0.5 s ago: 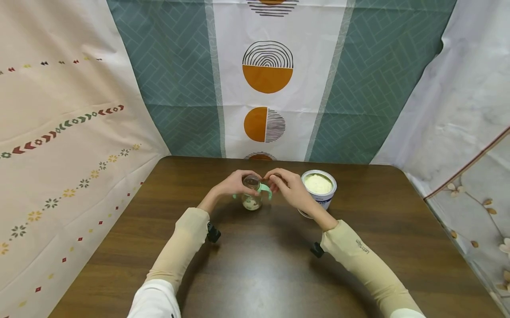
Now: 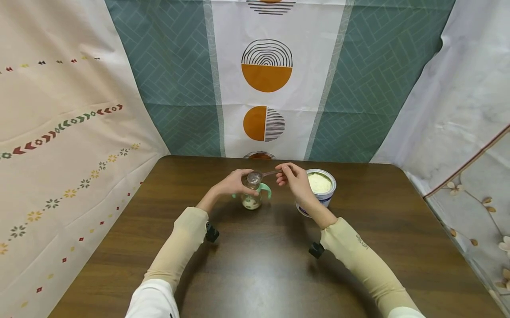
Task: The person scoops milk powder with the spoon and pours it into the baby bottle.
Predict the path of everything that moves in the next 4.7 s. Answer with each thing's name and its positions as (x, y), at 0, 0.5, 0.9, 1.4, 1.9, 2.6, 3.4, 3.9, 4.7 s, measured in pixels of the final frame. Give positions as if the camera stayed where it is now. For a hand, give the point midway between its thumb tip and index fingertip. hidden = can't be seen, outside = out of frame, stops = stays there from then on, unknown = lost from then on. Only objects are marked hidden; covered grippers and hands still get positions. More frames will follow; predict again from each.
metal spoon: (266, 174) (268, 171) (271, 169) (278, 164) (287, 161) (294, 162) (301, 162) (306, 163) (320, 167)
left hand: (256, 185) (258, 182) (258, 180) (259, 174) (261, 170) (265, 171) (270, 170) (274, 169) (285, 174)
right hand: (277, 167) (282, 165) (287, 163) (295, 160) (305, 157) (312, 157) (319, 158) (323, 159) (338, 159)

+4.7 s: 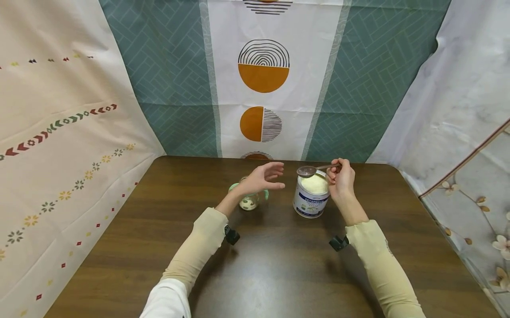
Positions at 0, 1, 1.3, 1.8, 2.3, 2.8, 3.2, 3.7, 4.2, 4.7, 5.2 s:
metal spoon: (317, 169) (321, 169) (324, 170) (326, 173) (323, 179) (315, 180) (317, 179) (326, 174) (327, 177) (326, 174) (328, 171)
left hand: (281, 175) (288, 181) (290, 183) (294, 185) (299, 186) (304, 184) stops
right hand: (335, 161) (340, 159) (341, 159) (333, 160) (325, 169) (319, 171) (325, 169) (343, 166) (341, 174) (343, 168) (345, 166)

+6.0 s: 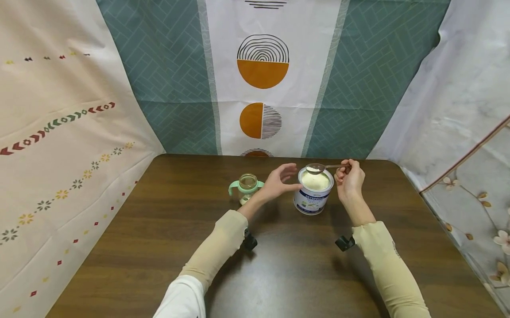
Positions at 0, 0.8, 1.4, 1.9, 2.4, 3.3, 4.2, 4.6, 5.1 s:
metal spoon: (327, 167) (320, 165) (318, 165) (313, 164) (309, 164) (300, 165) (295, 166) (293, 166) (290, 166)
left hand: (297, 176) (294, 177) (292, 175) (289, 173) (288, 172) (280, 168) (273, 168) (269, 166) (268, 166)
right hand: (345, 161) (337, 159) (335, 158) (330, 157) (325, 157) (318, 157) (312, 159) (309, 159) (306, 159)

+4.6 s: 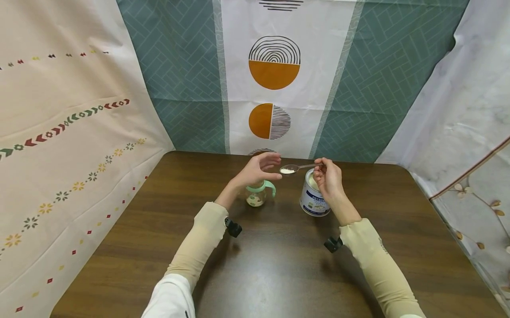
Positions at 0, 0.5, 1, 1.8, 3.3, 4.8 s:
metal spoon: (301, 167) (298, 167) (293, 167) (286, 167) (268, 174) (270, 171)
left hand: (277, 166) (276, 166) (273, 169) (268, 170) (264, 182) (263, 182)
right hand: (318, 160) (315, 160) (310, 161) (301, 161) (273, 173) (283, 164)

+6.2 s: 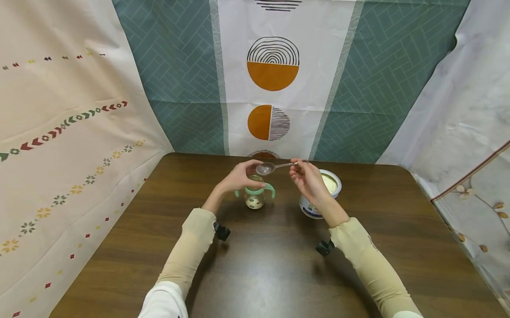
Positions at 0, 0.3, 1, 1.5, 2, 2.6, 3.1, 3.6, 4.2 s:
metal spoon: (277, 167) (279, 165) (287, 164) (295, 163) (303, 162) (310, 163) (318, 164) (327, 166) (330, 173)
left hand: (263, 175) (264, 174) (268, 171) (273, 172) (276, 173) (282, 174) (284, 172) (289, 174) (295, 180)
right hand: (293, 161) (295, 159) (304, 159) (313, 157) (321, 156) (327, 157) (335, 158) (343, 159) (345, 163)

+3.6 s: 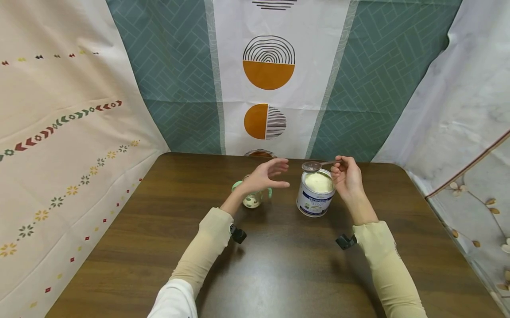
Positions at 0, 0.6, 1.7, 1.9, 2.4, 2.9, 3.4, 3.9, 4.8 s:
metal spoon: (323, 164) (326, 172) (330, 173) (329, 174) (323, 175) (321, 180) (331, 176) stops
left hand: (286, 173) (291, 179) (302, 185) (304, 185) (308, 184) (310, 182) (313, 181) stops
right hand: (338, 158) (341, 161) (338, 161) (332, 165) (325, 174) (324, 175) (347, 168) stops

